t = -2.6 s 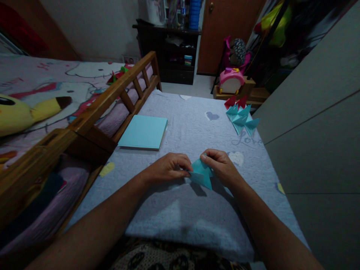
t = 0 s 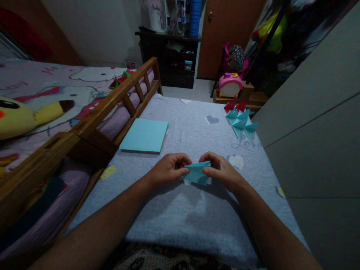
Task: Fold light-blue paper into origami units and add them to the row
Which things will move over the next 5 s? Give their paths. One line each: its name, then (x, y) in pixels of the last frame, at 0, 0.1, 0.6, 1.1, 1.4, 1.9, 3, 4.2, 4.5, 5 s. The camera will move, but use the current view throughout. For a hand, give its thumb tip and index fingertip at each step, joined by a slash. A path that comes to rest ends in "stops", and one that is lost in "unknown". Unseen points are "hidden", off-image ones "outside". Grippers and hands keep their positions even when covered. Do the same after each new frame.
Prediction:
light-blue folded origami paper: (196, 173) (196, 173) (198, 175) (196, 175) (194, 174) (193, 177) (190, 177) (193, 155) (194, 153) (193, 157)
left hand: (190, 172)/(191, 168) (191, 171)/(190, 169) (195, 169)/(191, 174) (193, 170)/(192, 170) (192, 167)/(191, 167) (193, 165)/(193, 170) (189, 163)/(186, 168) (191, 161)/(186, 158) (192, 162)/(194, 159) (193, 162)/(197, 163)
right hand: (200, 170)/(200, 164) (196, 172)/(199, 167) (195, 168)/(198, 167) (200, 163)/(200, 166) (199, 166)/(198, 167) (196, 167)/(196, 170) (207, 170)/(207, 171) (203, 158)/(204, 151) (202, 158)/(209, 152) (204, 162)/(201, 160)

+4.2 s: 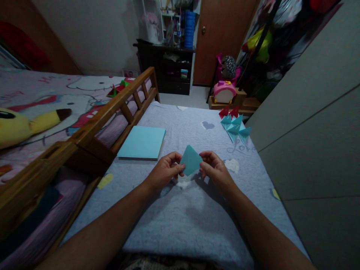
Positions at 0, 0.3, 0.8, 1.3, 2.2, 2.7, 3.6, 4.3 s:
light-blue folded origami paper: (190, 160) (191, 159) (190, 163) (193, 165) (190, 162) (193, 164) (195, 170) (193, 165)
left hand: (188, 166)/(183, 163) (189, 168)/(191, 165) (190, 167)/(194, 168) (190, 169)/(192, 172) (186, 167)/(186, 156) (186, 169)/(186, 157) (191, 177)/(192, 172) (187, 172)/(190, 174)
right hand: (199, 163)/(201, 156) (199, 163)/(205, 157) (201, 167)/(198, 165) (205, 158)/(201, 161) (202, 161)/(200, 160) (204, 163)/(200, 162) (198, 168)/(195, 178) (203, 166)/(202, 164)

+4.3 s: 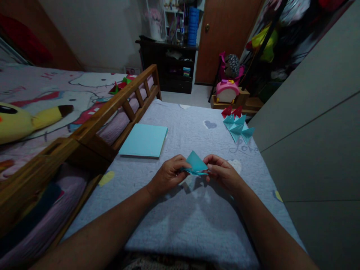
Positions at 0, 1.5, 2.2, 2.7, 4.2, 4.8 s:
light-blue folded origami paper: (196, 165) (197, 168) (194, 163) (195, 167) (193, 176) (194, 176)
right hand: (206, 166)/(205, 164) (202, 168)/(197, 164) (203, 168)/(199, 163) (200, 170)/(197, 167) (194, 175)/(193, 171) (195, 169)/(196, 171)

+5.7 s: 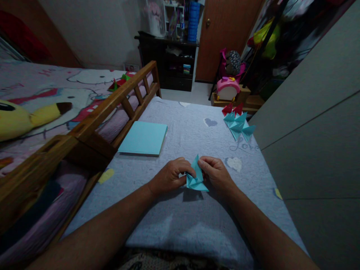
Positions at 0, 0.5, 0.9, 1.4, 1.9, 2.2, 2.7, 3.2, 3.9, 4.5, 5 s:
light-blue folded origami paper: (196, 177) (197, 179) (198, 181) (199, 182) (200, 183) (200, 183) (199, 181) (199, 181) (200, 183) (198, 179) (199, 179)
left hand: (190, 176)/(195, 181) (192, 178)/(197, 183) (192, 179)/(197, 184) (193, 180)/(197, 186) (192, 182)/(198, 187) (194, 183)/(199, 188) (192, 182)/(197, 185) (192, 183)/(198, 186) (194, 184)/(198, 187) (193, 180)/(197, 184) (193, 179)/(199, 182)
right hand: (197, 161)/(200, 172) (197, 161)/(199, 167) (198, 162)/(202, 167) (200, 164)/(203, 166) (203, 163)/(204, 167) (207, 161)/(206, 165) (203, 161)/(197, 163) (201, 161)/(197, 164) (200, 159)/(201, 164) (195, 171)/(200, 174) (196, 167)/(202, 173)

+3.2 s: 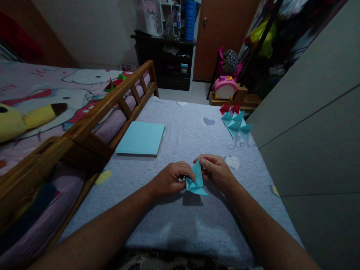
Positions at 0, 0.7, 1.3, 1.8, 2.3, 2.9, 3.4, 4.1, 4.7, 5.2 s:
light-blue folded origami paper: (197, 180) (198, 182) (196, 178) (197, 178) (197, 181) (194, 174) (196, 176) (198, 183) (192, 175) (192, 174)
left hand: (190, 182)/(196, 185) (192, 183)/(196, 186) (191, 179)/(195, 183) (191, 179)/(197, 181) (190, 181)/(198, 186) (190, 173)/(194, 174) (192, 175)/(197, 178) (195, 182)/(199, 188) (189, 172)/(194, 174) (190, 173)/(195, 174)
right hand: (199, 160)/(195, 163) (198, 159)/(198, 163) (193, 170)/(198, 173) (194, 166)/(200, 172) (197, 161)/(201, 168) (193, 169)/(197, 171) (194, 165)/(198, 169) (198, 161)/(200, 164) (191, 169)/(197, 172) (195, 169)/(198, 172)

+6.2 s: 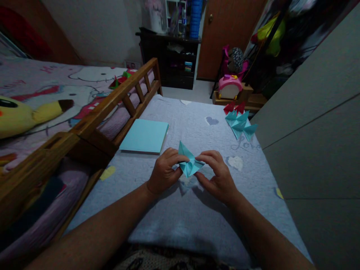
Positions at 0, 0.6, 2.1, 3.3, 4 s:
light-blue folded origami paper: (190, 163) (205, 172) (193, 151) (191, 161) (194, 163)
left hand: (187, 164)/(189, 163) (188, 184)/(184, 145) (188, 159)/(184, 158) (189, 154)/(190, 161) (192, 155)/(194, 157)
right hand: (197, 171)/(195, 160) (200, 168)/(200, 167) (199, 169)/(205, 154) (199, 170)/(188, 156) (200, 171)/(192, 158)

